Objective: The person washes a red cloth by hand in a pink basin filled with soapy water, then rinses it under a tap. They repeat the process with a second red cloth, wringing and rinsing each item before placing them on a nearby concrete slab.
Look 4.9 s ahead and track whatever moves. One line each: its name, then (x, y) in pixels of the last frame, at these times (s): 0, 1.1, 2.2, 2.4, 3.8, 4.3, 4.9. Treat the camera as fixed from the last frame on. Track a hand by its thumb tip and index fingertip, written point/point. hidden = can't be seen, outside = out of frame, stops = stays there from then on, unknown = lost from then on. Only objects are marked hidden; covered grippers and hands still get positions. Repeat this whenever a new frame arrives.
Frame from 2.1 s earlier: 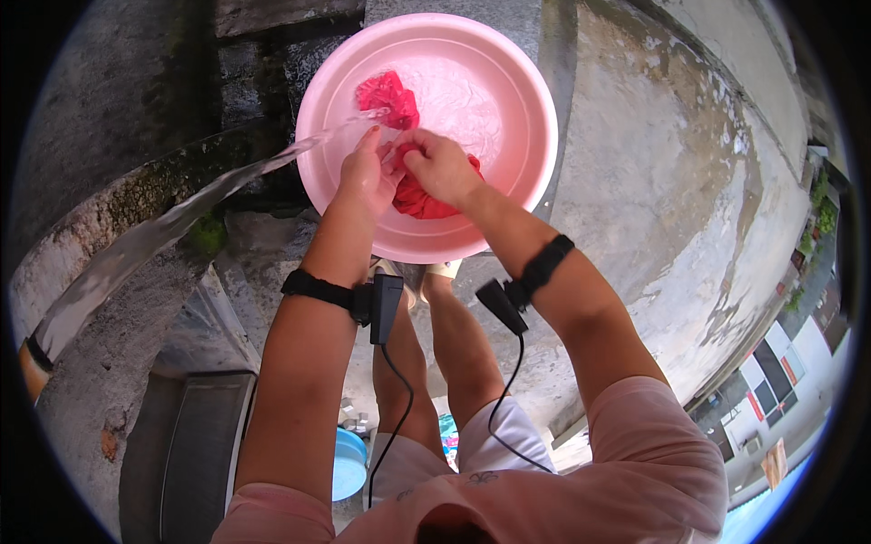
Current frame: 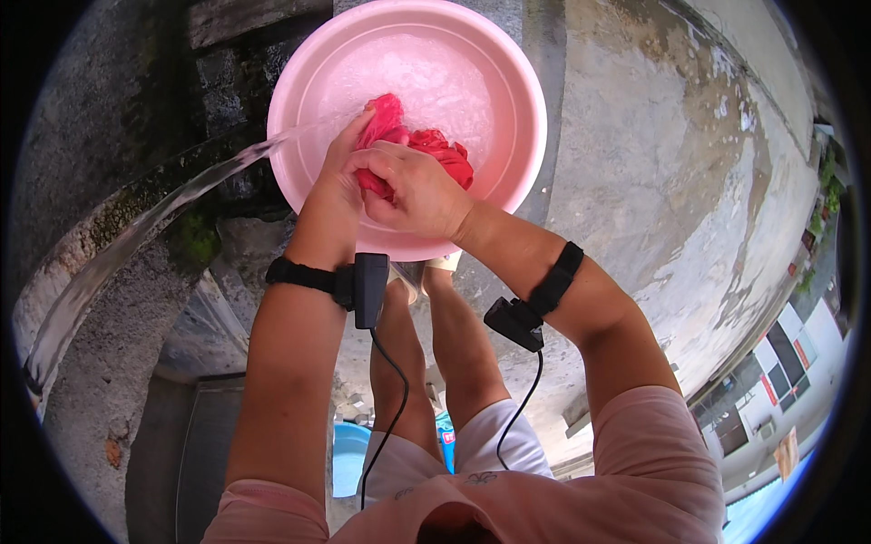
small pinkish-red cloth: (382, 133) (441, 240) (363, 271) (384, 372) (639, 433) (638, 443) (638, 432)
left hand: (382, 108)/(398, 111) (384, 139)/(436, 145) (400, 202)/(396, 194) (414, 278)/(412, 277) (610, 402)/(620, 388) (627, 417)/(627, 409) (631, 407)/(627, 403)
right hand: (381, 182)/(364, 155) (475, 181)/(490, 158) (416, 213)/(387, 154) (413, 254)/(369, 234) (621, 396)/(625, 376) (619, 419)/(623, 409) (608, 413)/(604, 407)

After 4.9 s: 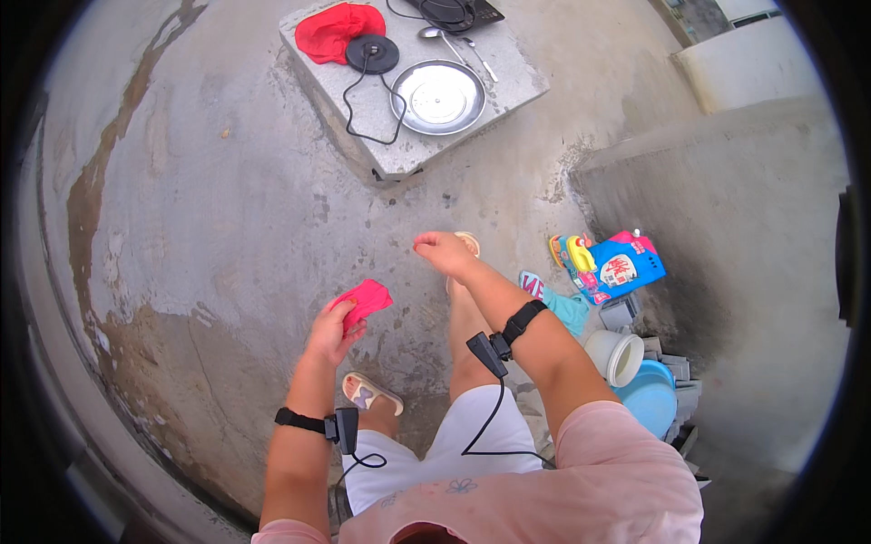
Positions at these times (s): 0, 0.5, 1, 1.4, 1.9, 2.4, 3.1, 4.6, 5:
small pinkish-red cloth: (363, 302) (434, 145) (468, 96) (445, 85) (428, 96) (401, 157) hidden hidden hidden
round steel plate: (438, 97) (442, 91) (581, 91) (532, 58) (507, 61) (460, 121) hidden hidden hidden
left hand: (351, 301)/(355, 295) (405, 181)/(407, 183) (443, 133)/(444, 135) (430, 117)/(420, 118) (439, 118)/(421, 127) (336, 249)/(349, 237) outside/(338, 536) outside outside
right hand: (415, 248)/(415, 243) (454, 136)/(452, 146) (606, 122)/(609, 122) (536, 94)/(531, 96) (513, 82)/(502, 87) (352, 234)/(347, 242) outside outside outside

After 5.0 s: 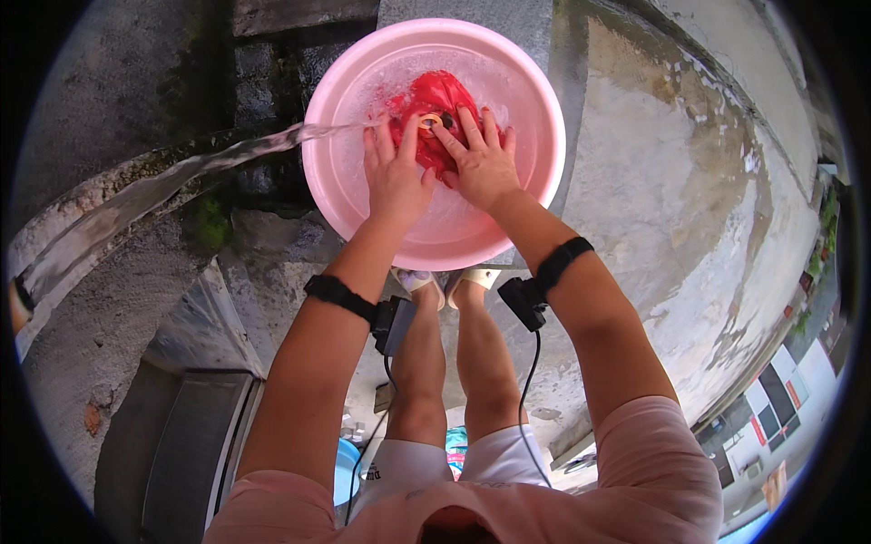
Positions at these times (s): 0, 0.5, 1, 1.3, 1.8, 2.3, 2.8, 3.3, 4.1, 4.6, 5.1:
larger red cloth: (433, 120) (443, 150) (412, 187) (412, 187) (412, 187) (412, 187) (410, 139) (416, 156) (427, 167) (412, 205) (413, 153)
left hand: (425, 165)/(407, 116) (419, 133)/(416, 126) (311, 99)/(331, 86) (295, 70)/(311, 53) unknown
right hand: (452, 172)/(441, 126) (427, 170)/(431, 146) (320, 95)/(331, 92) unknown

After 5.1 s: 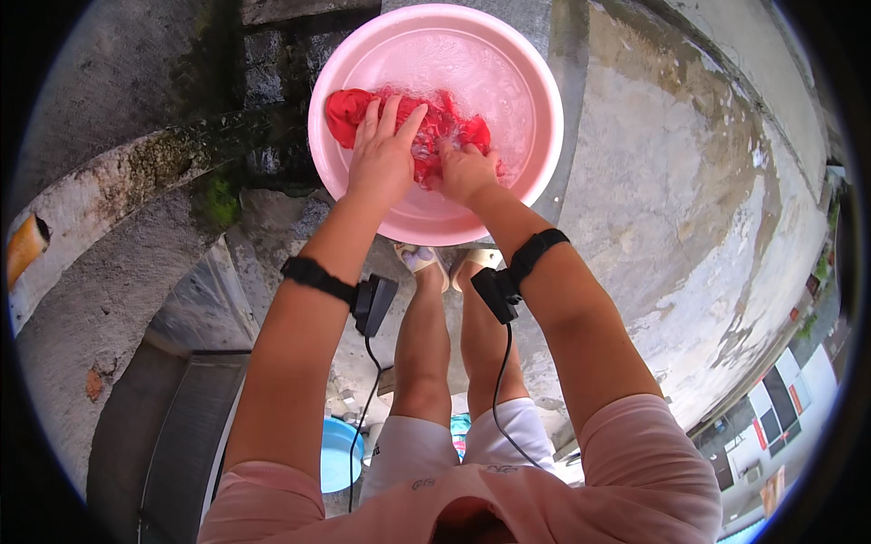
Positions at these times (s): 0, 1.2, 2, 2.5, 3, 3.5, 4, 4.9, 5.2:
larger red cloth: (415, 132) (443, 142) (427, 138) (431, 140) (415, 146) (382, 156) (431, 138) (402, 210) (451, 169)
left hand: (396, 148)/(410, 104) (417, 174)/(398, 120) (378, 134)/(348, 95) (417, 182)/(408, 124) (409, 137)/(418, 138) (329, 180)/(345, 151) (427, 179)/(416, 127) (397, 139)/(423, 157) (414, 163)/(466, 156)
right hand: (440, 181)/(443, 145) (460, 154)/(459, 127) (511, 120)/(509, 95) (459, 177)/(454, 124) (428, 213)/(410, 182) (433, 149)/(436, 129) (444, 175)/(438, 129) (440, 269)/(426, 230) (476, 99)/(450, 110)

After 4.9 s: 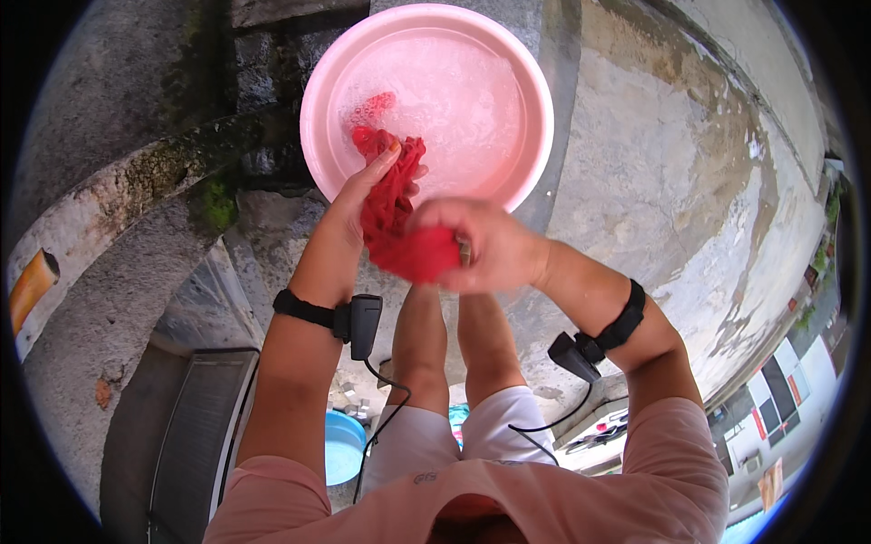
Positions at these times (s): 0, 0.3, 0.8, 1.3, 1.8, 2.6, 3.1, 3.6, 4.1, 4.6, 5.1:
larger red cloth: (395, 211) (443, 169) (442, 171) (440, 150) (456, 222) (444, 204) (441, 285) (416, 194) (328, 211) (324, 220) (314, 204)
pink plastic basin: (427, 117) (427, 117) (427, 117) (427, 117) (427, 117) (427, 117) (427, 117) (427, 117) (428, 122) (433, 120) (451, 114)
left hand: (388, 140)/(415, 156) (404, 168)/(457, 156) (416, 175)/(461, 160) (447, 165)/(452, 162) (423, 212)/(491, 200) (457, 234)/(467, 195) (434, 310)/(474, 261) (439, 197)/(430, 189) (335, 217)/(342, 208) (312, 233)/(337, 212) (297, 237)/(333, 193)
right hand: (432, 269)/(418, 232) (467, 98)/(441, 109) (433, 115)/(429, 104) (462, 77)/(442, 100) (458, 164)/(428, 150) (430, 156)/(416, 147) (414, 256)/(405, 239) (400, 166)/(409, 154) (505, 177)/(519, 168) (529, 155)/(538, 128) (556, 149)/(558, 126)

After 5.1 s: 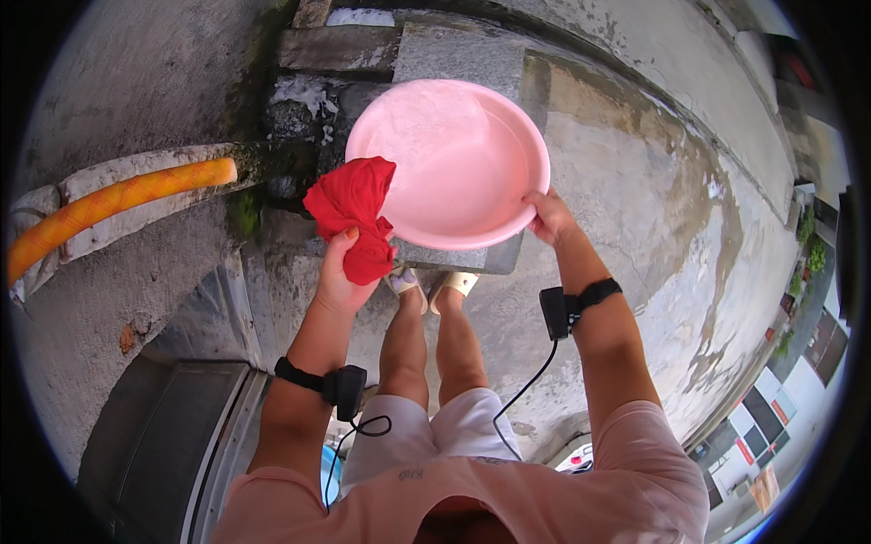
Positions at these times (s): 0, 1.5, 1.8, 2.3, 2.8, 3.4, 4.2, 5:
larger red cloth: (354, 214) (507, 241) (562, 310) (608, 492) (613, 481) (618, 473) (588, 474) (608, 499)
pink plastic basin: (446, 165) (472, 156) (471, 194) (492, 212) stops
left hand: (343, 232)/(365, 210) (450, 228)/(470, 223) (494, 280)/(503, 284) (578, 439)/(565, 435) (589, 406)/(593, 391) (586, 433)/(594, 415) (577, 462)/(576, 456) (591, 416)/(590, 404)
right hand: (520, 192)/(524, 176) (527, 200)/(537, 192) (511, 239)/(524, 238) (589, 421)/(588, 408) (612, 395)/(614, 389) (601, 433)/(599, 421) (579, 465)/(573, 464) (600, 415)/(597, 408)

